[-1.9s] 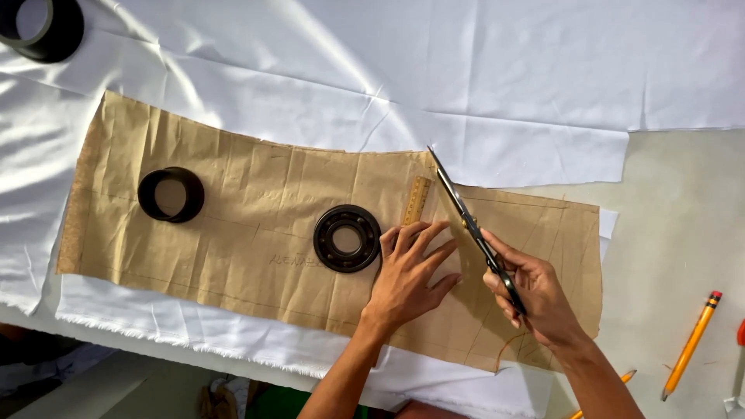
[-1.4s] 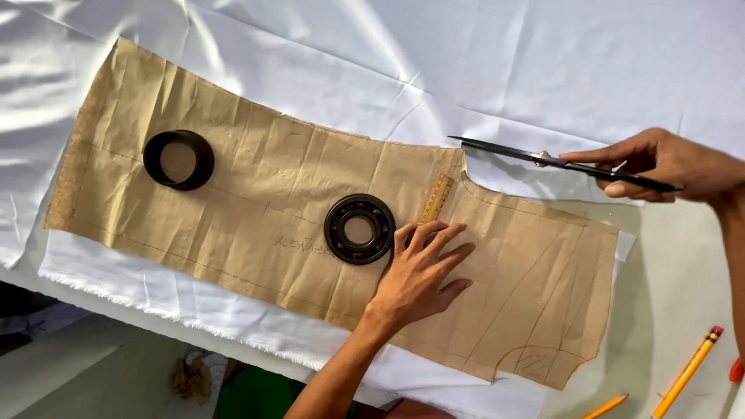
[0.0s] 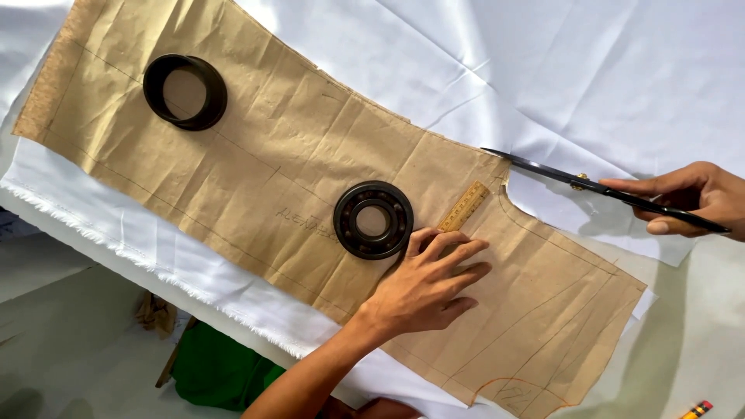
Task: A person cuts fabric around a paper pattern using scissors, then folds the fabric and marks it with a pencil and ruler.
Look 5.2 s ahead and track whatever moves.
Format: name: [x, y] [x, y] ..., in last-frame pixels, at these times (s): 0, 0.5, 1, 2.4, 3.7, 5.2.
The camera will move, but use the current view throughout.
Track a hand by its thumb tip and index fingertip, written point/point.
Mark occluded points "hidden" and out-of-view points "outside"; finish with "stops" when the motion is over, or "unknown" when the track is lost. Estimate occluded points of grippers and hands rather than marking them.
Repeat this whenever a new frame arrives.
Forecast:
black tailor's scissors: [581, 183] [561, 182] [546, 171] [498, 154] [469, 148] [448, 139]
left hand: [475, 302]/[486, 270] [474, 302]/[483, 271] [469, 302]/[481, 272] [470, 304]/[478, 276] [348, 139]/[332, 105] [343, 138]/[319, 95]
right hand: [648, 235]/[602, 187] [622, 232]/[582, 186] [603, 220]/[565, 176] [542, 205]/[515, 161] [509, 199]/[485, 153] [481, 195]/[467, 142]

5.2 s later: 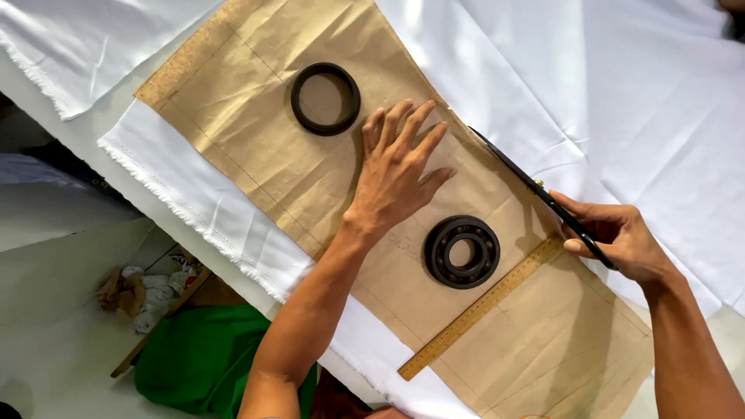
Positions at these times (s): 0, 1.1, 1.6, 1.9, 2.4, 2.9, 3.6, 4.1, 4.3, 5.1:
black tailor's scissors: [537, 189] [520, 177] [507, 168] [502, 160] [490, 148] [478, 134] [458, 115] [446, 102] [446, 103] [439, 88]
left hand: [456, 170]/[444, 127] [456, 163]/[444, 118] [443, 147]/[428, 92] [445, 146]/[426, 90] [443, 147]/[427, 89] [442, 147]/[427, 87] [437, 147]/[425, 84] [435, 151]/[424, 83] [435, 152]/[425, 84] [381, 61]/[359, 14]
right hand: [564, 245]/[551, 195] [545, 233]/[536, 187] [531, 225]/[522, 179] [523, 215]/[517, 170] [508, 204]/[505, 158] [495, 190]/[493, 146] [475, 172]/[474, 130] [467, 161]/[464, 118] [468, 162]/[465, 119] [457, 144]/[451, 104]

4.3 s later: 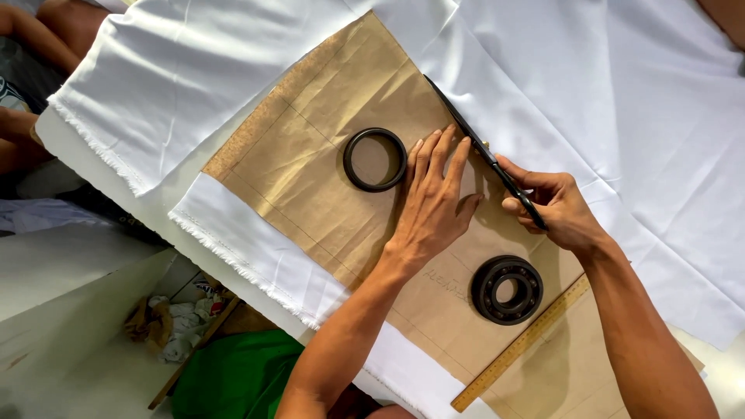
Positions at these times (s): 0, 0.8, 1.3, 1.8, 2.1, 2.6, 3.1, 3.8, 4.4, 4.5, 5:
black tailor's scissors: [482, 149] [480, 140] [475, 140] [465, 128] [460, 119] [454, 114] [448, 108] [441, 96] [437, 87] stops
left hand: [476, 197]/[467, 140] [423, 118]/[401, 79] [423, 121]/[404, 67] [424, 120]/[398, 65] [425, 120]/[397, 63] [423, 120]/[395, 64] [431, 122]/[395, 56] [387, 90]/[380, 43] stops
right hand: [507, 204]/[501, 162] [500, 193]/[489, 152] [495, 197]/[487, 151] [485, 184]/[476, 141] [482, 173]/[471, 134] [477, 166]/[467, 127] [468, 161]/[460, 119] [461, 152]/[450, 106] [460, 140]/[448, 99] stops

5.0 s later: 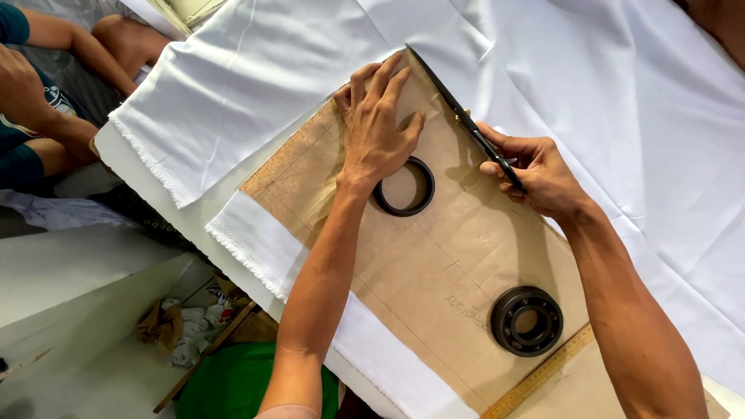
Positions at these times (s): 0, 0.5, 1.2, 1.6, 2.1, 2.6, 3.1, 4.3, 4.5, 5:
black tailor's scissors: [463, 116] [466, 115] [682, 374] outside outside outside stops
wooden ruler: [544, 369] [544, 369] [544, 369] [544, 369] [544, 369] [557, 369] outside outside stops
black ball bearing: [526, 321] [526, 321] [526, 321] [526, 321] [526, 321] [526, 321] [526, 321] [526, 321] [525, 310] [650, 360]
left hand: [419, 118]/[408, 72] [422, 117]/[405, 66] [420, 117]/[416, 57] [447, 288]/[455, 269] outside/[485, 399] outside outside [498, 402]/[507, 387] [474, 376]/[490, 347] [468, 376]/[483, 335]
right hand: [482, 169]/[474, 128] [486, 165]/[478, 128] outside/[691, 400] outside outside outside outside [538, 371]/[571, 352] [481, 315]/[551, 288] [608, 348]/[676, 346]

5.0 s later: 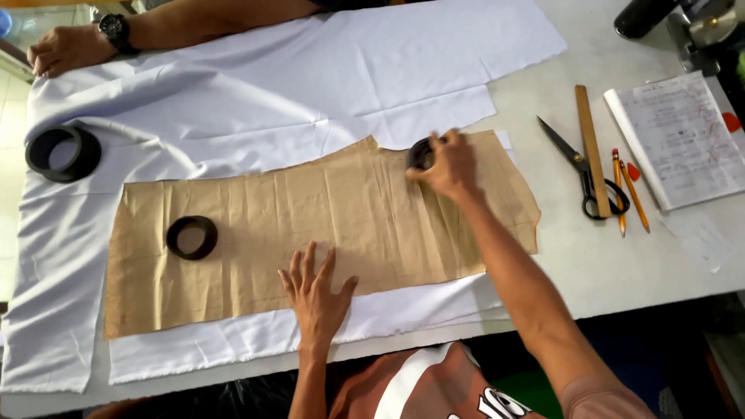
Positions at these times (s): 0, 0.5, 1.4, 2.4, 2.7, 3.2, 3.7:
black ball bearing: [432, 157] [474, 110] stops
small black ring weight: [191, 237] [191, 237] [190, 226] [243, 139] stops
brown paper pattern: [322, 230] [322, 230] [343, 223] [342, 226] [349, 220] [321, 225] [421, 195]
left hand: [356, 281]/[333, 251] [357, 280]/[335, 251] [214, 219]/[171, 208] [251, 133]/[223, 123] [129, 238]/[106, 247] [138, 245]/[131, 250] [483, 202]/[477, 185]
right hand: [407, 178]/[433, 136] [454, 118]/[478, 98] [533, 206]/[559, 195] [539, 205]/[549, 205] [537, 203]/[546, 203] [522, 202]/[533, 203] [530, 182]/[535, 186]

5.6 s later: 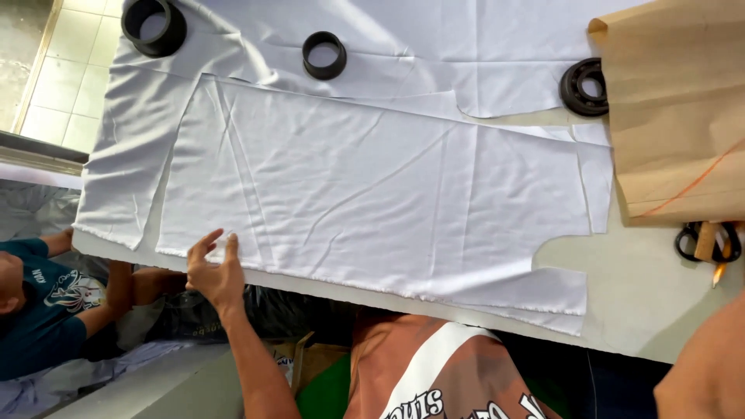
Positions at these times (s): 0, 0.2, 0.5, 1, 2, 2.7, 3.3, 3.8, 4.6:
white fabric piece: [384, 200] [384, 200] [350, 199] [341, 233] [342, 244] [350, 197] [344, 228] [314, 225] [352, 226]
left hand: [234, 235]/[223, 232] [208, 239]/[187, 239] [192, 227]/[166, 238] [167, 262]/[151, 264] [150, 223]/[127, 209] [192, 182]/[166, 196] [173, 204]/[152, 193] [198, 186]/[187, 175] [215, 204]/[225, 190]

